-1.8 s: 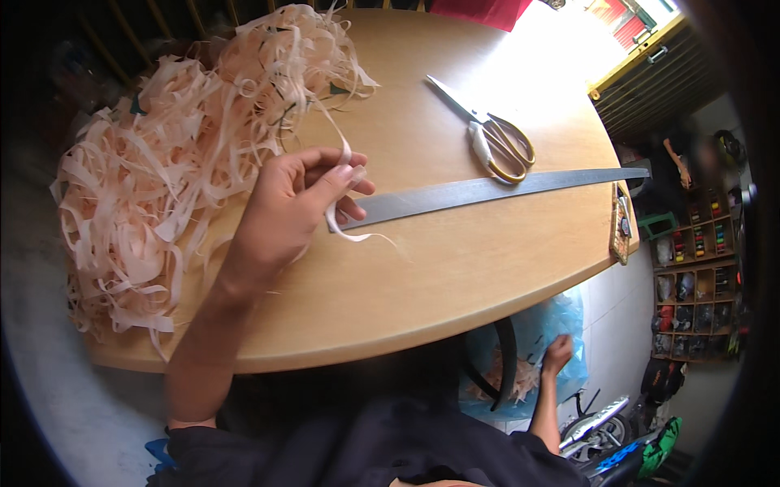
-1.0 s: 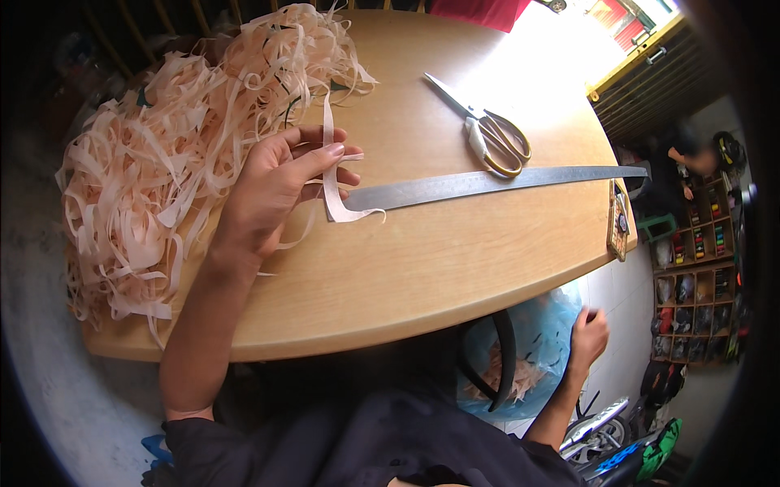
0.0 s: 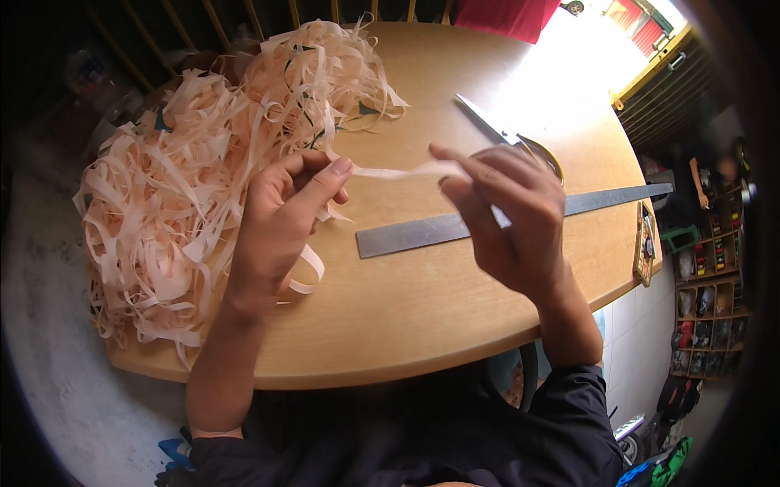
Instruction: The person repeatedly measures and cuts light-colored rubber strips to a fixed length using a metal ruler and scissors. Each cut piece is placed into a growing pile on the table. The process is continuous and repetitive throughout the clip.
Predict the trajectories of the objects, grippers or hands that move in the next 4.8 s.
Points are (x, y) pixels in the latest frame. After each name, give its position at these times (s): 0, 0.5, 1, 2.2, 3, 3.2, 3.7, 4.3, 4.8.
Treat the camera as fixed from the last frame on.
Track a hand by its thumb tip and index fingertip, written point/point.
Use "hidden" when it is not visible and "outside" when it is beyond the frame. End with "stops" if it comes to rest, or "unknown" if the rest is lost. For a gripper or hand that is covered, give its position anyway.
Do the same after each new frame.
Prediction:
pale peach rubber strip with thin tails: (388, 174) (528, 113) (591, 103) (584, 153) (675, 115) (675, 170) (516, 111) (455, 210) (412, 234)
left hand: (344, 162)/(345, 176) (348, 173)/(346, 151) (336, 160)/(303, 129) (416, 140)/(422, 98) outside (118, 4)/(137, 10) (155, 108)/(121, 46) (357, 185)/(363, 175) (374, 257)/(370, 249)
right hand: (442, 183)/(440, 161) (555, 177)/(553, 147) (707, 214)/(690, 149) (713, 218)/(702, 188) (691, 181)/(675, 155) (688, 194)/(677, 169) (557, 135)/(505, 122) (486, 181)/(451, 219) (451, 195)/(457, 242)

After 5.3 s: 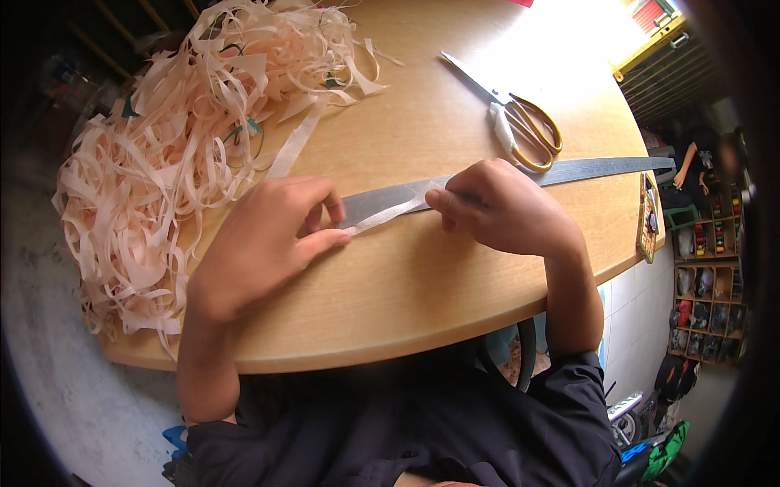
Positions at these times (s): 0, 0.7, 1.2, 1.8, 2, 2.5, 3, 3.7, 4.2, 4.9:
pale peach rubber strip with thin tails: (390, 213) (388, 197) (393, 201) (387, 189) (387, 189) (387, 189) (374, 197) (385, 163) (378, 207) (397, 196)
left hand: (342, 241)/(326, 223) (301, 216)/(290, 206) (297, 226)/(285, 215) (379, 405)/(382, 385) (330, 321)/(319, 298) (295, 293)/(284, 276) (296, 313)/(284, 295) (381, 185)/(371, 172) (342, 224)/(333, 236) (343, 207)/(336, 182)
right hand: (426, 195)/(461, 224) (438, 207)/(467, 217) (461, 211)/(483, 216) (480, 178)/(489, 161) (479, 113)/(490, 118) (452, 166)/(464, 153) (420, 192)/(420, 183) (416, 170)/(431, 161) (423, 203)/(424, 200) (448, 154)/(456, 144)

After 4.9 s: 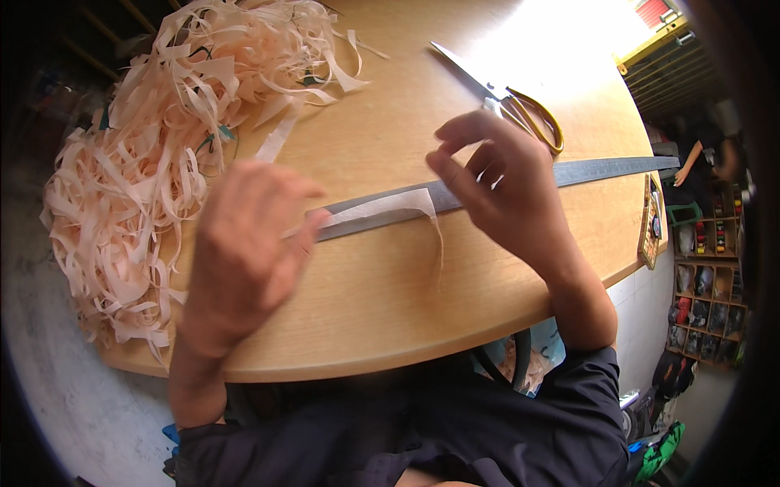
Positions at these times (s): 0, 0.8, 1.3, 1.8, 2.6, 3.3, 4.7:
left hand: (319, 218)/(310, 192) (405, 276)/(428, 217) (411, 274)/(425, 218) (404, 274)/(430, 214) (300, 242)/(287, 224) (311, 234)/(303, 227) (310, 224)/(301, 226)
right hand: (435, 156)/(445, 145) (509, 124)/(522, 107) (463, 187)/(470, 177) (454, 192)/(466, 182) (452, 200)/(460, 190) (452, 195)/(459, 185) (529, 120)/(538, 109)

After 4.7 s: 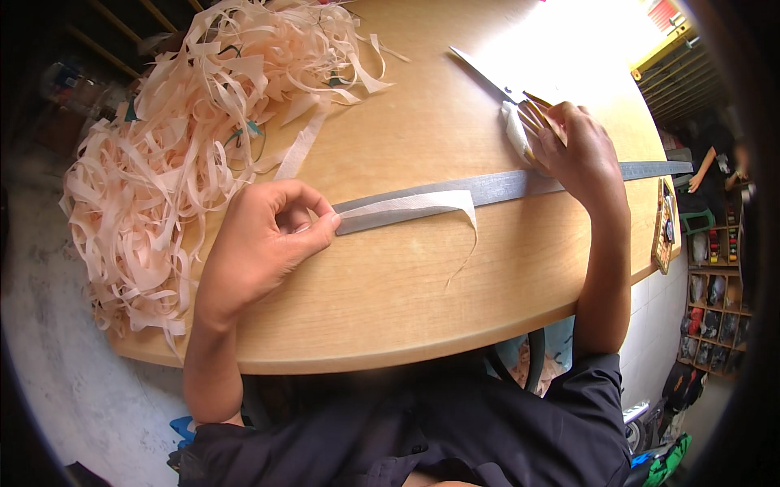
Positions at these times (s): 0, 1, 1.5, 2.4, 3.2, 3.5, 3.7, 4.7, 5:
scissors with yellow handles and white wrap: (520, 103) (427, 234) (415, 233) (526, 99) (516, 107) stops
pale peach rubber strip with thin tails: (402, 203) (353, 124) (359, 120) (335, 142) (409, 183) (428, 192) (527, 155) hidden hidden
long pale peach rubber strip: hidden hidden hidden hidden hidden hidden hidden (257, 134) (198, 112)
left hand: (334, 219)/(325, 221) (297, 154)/(301, 156) (310, 153)/(315, 160) (267, 174)/(264, 147) (380, 237)/(392, 180) (380, 243)/(409, 191) (330, 209)/(343, 170) (241, 163)/(234, 161) (193, 147)/(203, 137)
right hand: (545, 124)/(554, 114) (445, 286)/(436, 270) (419, 282)/(436, 283) (527, 121)/(545, 110) (442, 172)/(453, 120) (438, 201)/(437, 189) (546, 186)/(535, 182) (584, 357)/(588, 355) (659, 265)/(655, 278)

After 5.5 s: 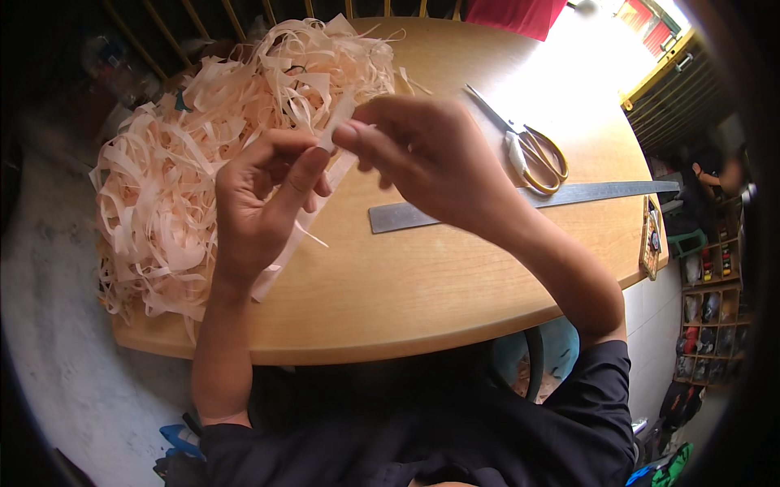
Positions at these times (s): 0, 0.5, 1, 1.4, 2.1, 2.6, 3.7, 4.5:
long pale peach rubber strip: (334, 127) (391, 42) (324, 91) (304, 90) (383, 182) (410, 191) (408, 220) (448, 213)
left hand: (319, 154)/(324, 150) (290, 129)/(302, 140) (121, 167)/(134, 166) (67, 171)/(74, 185) (321, 177)/(332, 149) (369, 233)/(376, 204) (361, 232)/(353, 214) (427, 258)/(451, 219)
right hand: (352, 140)/(358, 134) outside (545, 71)/(530, 82) (521, 87)/(507, 96) (461, 148)/(467, 157) (465, 182)/(469, 200) (459, 205)/(480, 221) (509, 158)/(512, 155)

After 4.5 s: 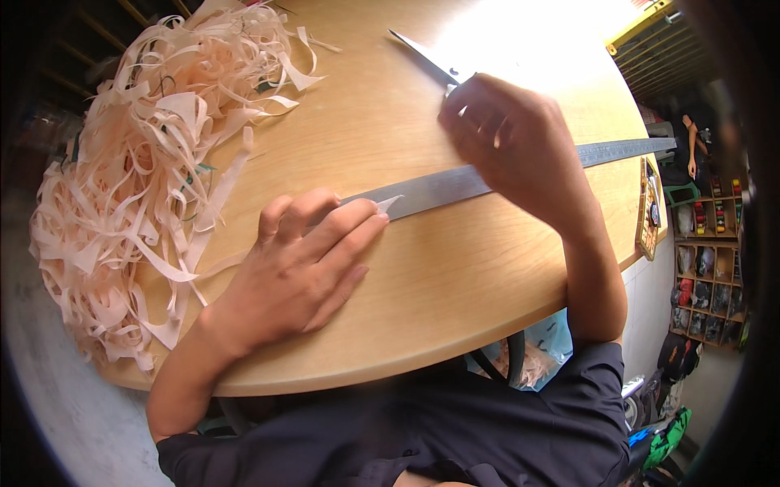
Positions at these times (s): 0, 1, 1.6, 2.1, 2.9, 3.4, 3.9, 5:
scissors with yellow handles and white wrap: (461, 83) (461, 83) (461, 83) (461, 83) (461, 83) (461, 83) (467, 88) (338, 262)
long pale peach rubber strip: (375, 208) (385, 207) (388, 209) (328, 228) (328, 223) (328, 226) (331, 224) (254, 152)
left hand: (354, 268)/(377, 218) (356, 275)/(382, 220) (354, 271)/(374, 216) (256, 254)/(246, 248) (260, 248)/(249, 259) (262, 251)/(251, 262) (268, 244)/(258, 257) (231, 173)/(249, 184)
right hand: (454, 124)/(459, 119) (406, 180)/(405, 167) (406, 194)/(407, 172) (416, 194)/(414, 172) (417, 192)/(416, 170) (417, 192)/(414, 170) (489, 109)/(498, 98) (363, 304)/(380, 301)

